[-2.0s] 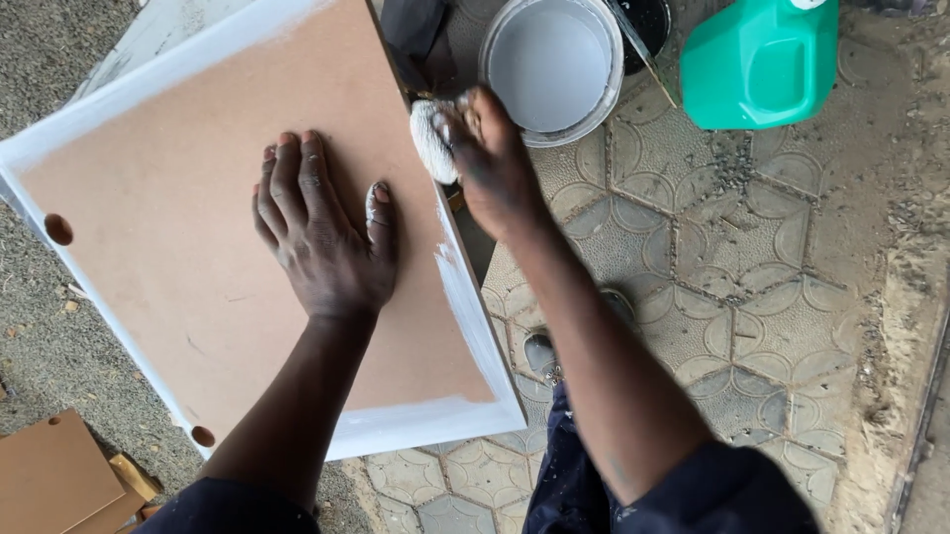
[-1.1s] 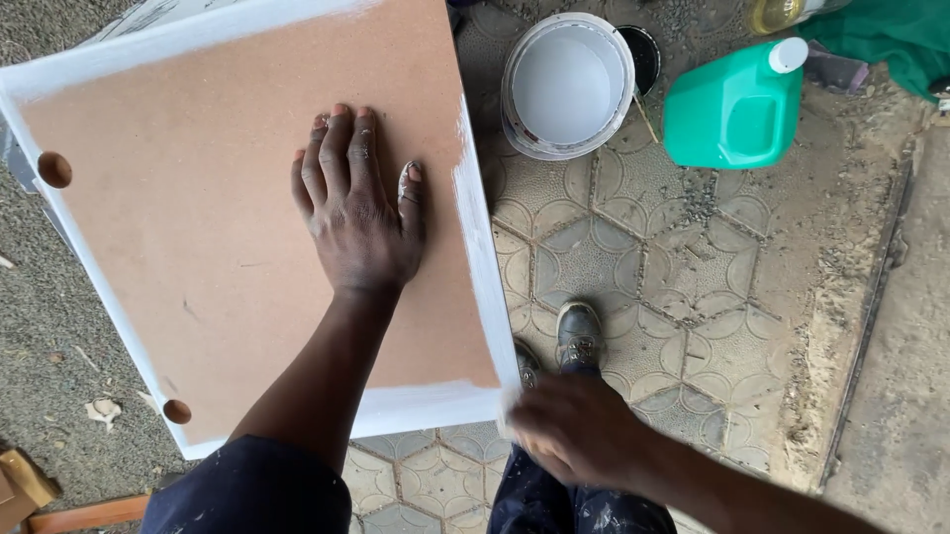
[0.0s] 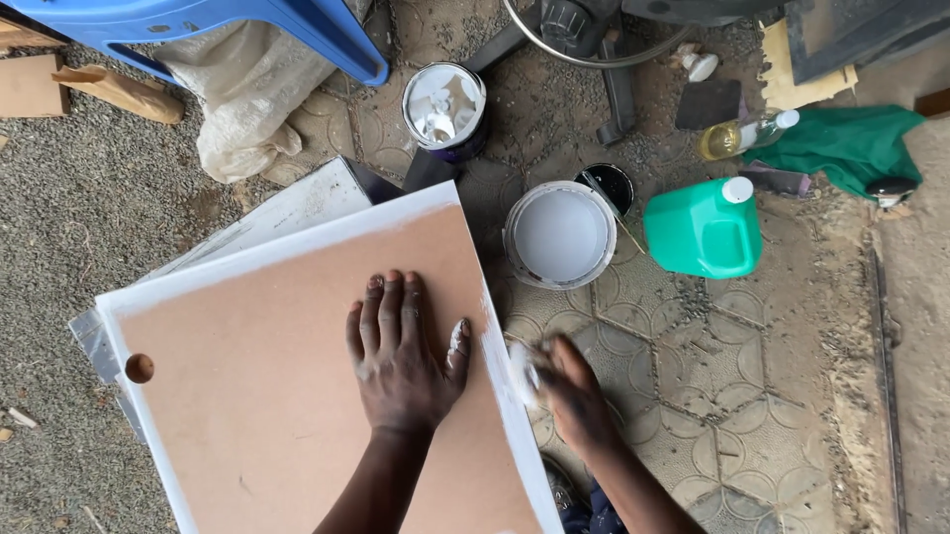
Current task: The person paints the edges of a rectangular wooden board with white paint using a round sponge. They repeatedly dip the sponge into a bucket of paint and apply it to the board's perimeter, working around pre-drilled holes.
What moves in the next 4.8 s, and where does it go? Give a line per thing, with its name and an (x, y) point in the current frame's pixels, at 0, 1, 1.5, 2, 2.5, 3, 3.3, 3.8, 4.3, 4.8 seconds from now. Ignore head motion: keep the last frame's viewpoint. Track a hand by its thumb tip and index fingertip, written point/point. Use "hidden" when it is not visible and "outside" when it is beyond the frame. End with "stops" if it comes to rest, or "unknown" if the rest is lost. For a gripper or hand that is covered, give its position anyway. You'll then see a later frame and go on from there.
round sponge paint pad: (524, 374) (515, 357) (466, 209) (536, 412) (464, 188) (557, 432) (488, 238) (553, 443) (541, 408) (442, 112)
left hand: (463, 326)/(407, 277) (469, 325)/(415, 279) (472, 320)/(417, 279) (471, 326)/(422, 283) (466, 324)/(418, 282) (462, 323)/(416, 282) (460, 323)/(415, 283) (461, 319)/(417, 277) (461, 323)/(415, 279) (438, 333)/(407, 286)
right hand: (532, 358)/(538, 340) (518, 349)/(531, 336) (481, 201)/(460, 183) (524, 376)/(506, 377) (477, 188)/(461, 166) (545, 414)/(534, 426) (495, 230)/(482, 229) (554, 420)/(546, 415) (542, 365)/(541, 345) (444, 132)/(443, 90)

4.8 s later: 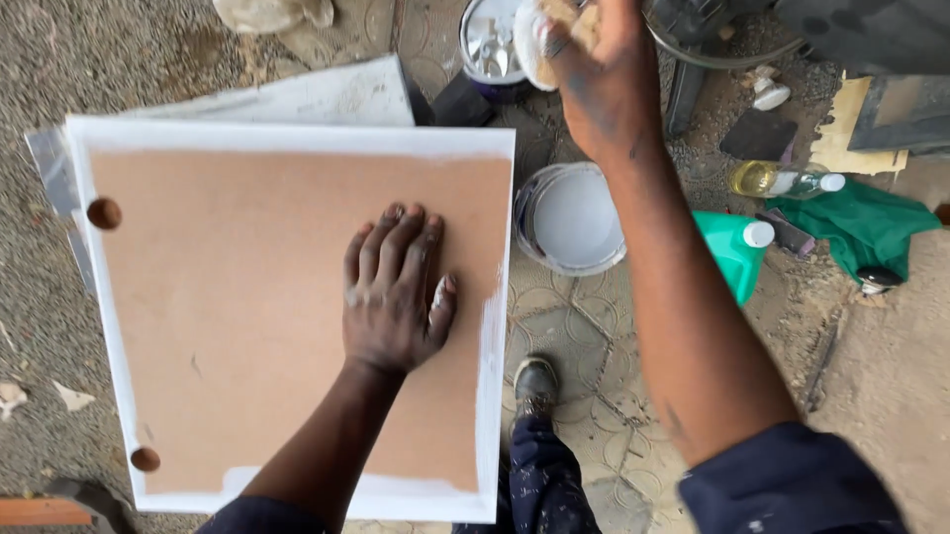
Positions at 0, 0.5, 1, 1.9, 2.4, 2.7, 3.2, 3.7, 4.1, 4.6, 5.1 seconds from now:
round sponge paint pad: (546, 42) (481, 470) (491, 169) (521, 149) (507, 371) (522, 401) (578, 222) (568, 203) (559, 240) (562, 239) (551, 233)
left hand: (452, 280)/(434, 220) (438, 287)/(429, 221) (435, 282)/(428, 218) (463, 278)/(435, 219) (474, 275)/(444, 221) (476, 278)/(445, 229) (474, 276)/(440, 219) (463, 271)/(435, 217) stops
right hand: (542, 66)/(555, 14) (498, 497)/(466, 476) (517, 174)/(496, 154) (529, 151)/(521, 131) (501, 347)/(481, 341) (542, 394)/(516, 384) (581, 230)/(590, 209) (571, 211)/(574, 201) (556, 225)/(564, 229) (555, 225)/(564, 234) (576, 252)/(548, 213)

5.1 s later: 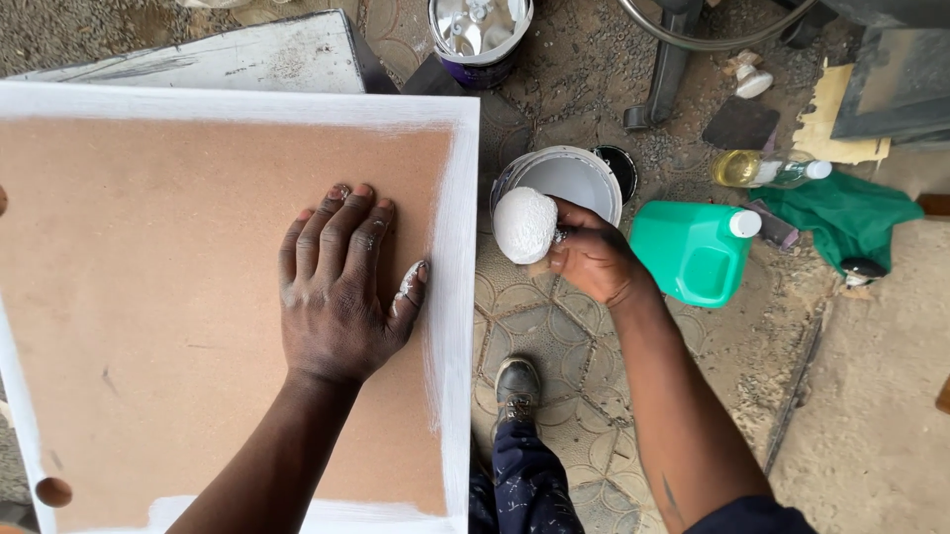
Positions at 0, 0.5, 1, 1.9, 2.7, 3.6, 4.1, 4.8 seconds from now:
round sponge paint pad: (525, 225) (516, 186) (497, 395) (480, 492) outside (496, 521) (493, 173) (491, 185)
left hand: (420, 265)/(386, 206) (422, 264)/(389, 206) (424, 267)/(388, 209) (427, 274)/(387, 217) (423, 282)/(384, 226) (422, 280)/(382, 221) (421, 271)/(375, 215) (423, 269)/(377, 212)
right hand: (553, 245)/(522, 203) (523, 222)/(523, 169) (505, 396)/(501, 367) (494, 480)/(479, 481) outside (512, 509)/(492, 480) (509, 188)/(503, 147) (453, 197)/(443, 161)

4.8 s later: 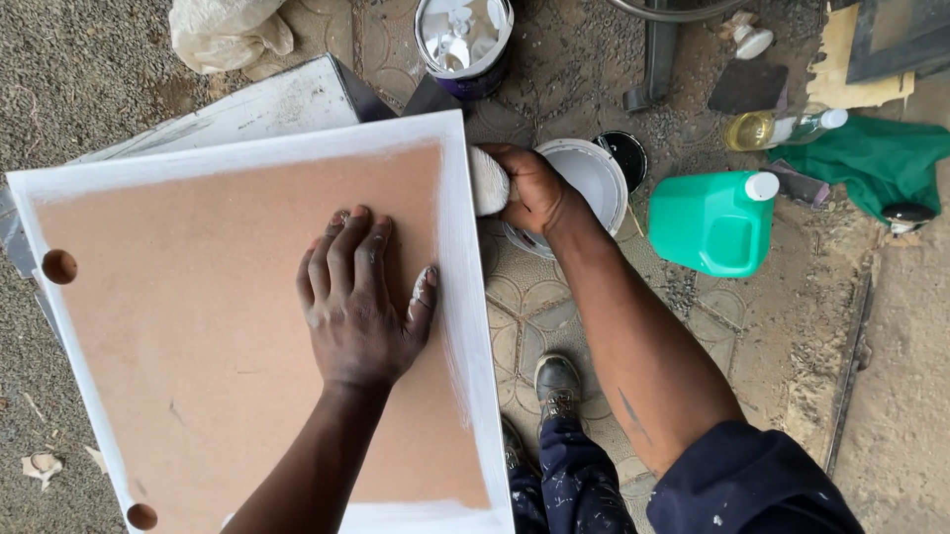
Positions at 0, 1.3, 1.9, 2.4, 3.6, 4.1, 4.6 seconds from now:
wooden board with white edges: (279, 349) (279, 349) (279, 349) (279, 349) (279, 349) (294, 360) (309, 336)
round sponge paint pad: (490, 181) (523, 487) (520, 329) (481, 46) (563, 485) (483, 460) (543, 299)
left hand: (433, 268)/(384, 221) (432, 284)/(389, 237) (417, 273)/(371, 221) (403, 272)/(369, 219) (263, 488)/(241, 469) (142, 527)/(134, 520) (156, 516)/(145, 501)
right hand: (456, 198)/(442, 166) (509, 458)/(496, 448) (498, 302)/(484, 302) (506, 29)/(485, 15) (591, 484)/(579, 453) (506, 531)/(492, 432) (549, 303)/(513, 291)

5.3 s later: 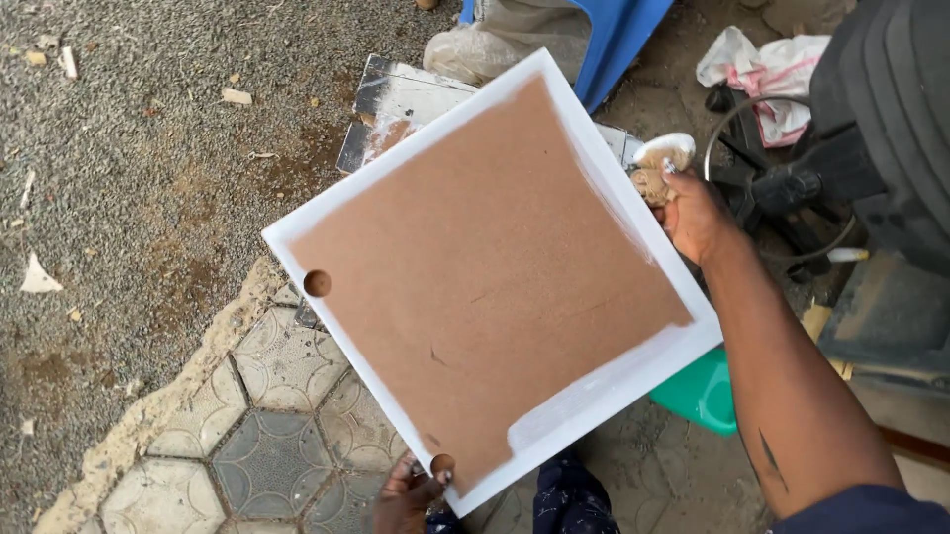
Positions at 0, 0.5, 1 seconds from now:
wooden board with white edges: (493, 282) (529, 286) (550, 295)
round sponge paint pad: (661, 163) (718, 215) (684, 349)
left hand: (447, 479)/(428, 452) (433, 428)/(422, 423) (637, 303)/(606, 330)
right hand: (662, 174)/(639, 171) (717, 226)/(697, 220) (684, 350)/(683, 340)

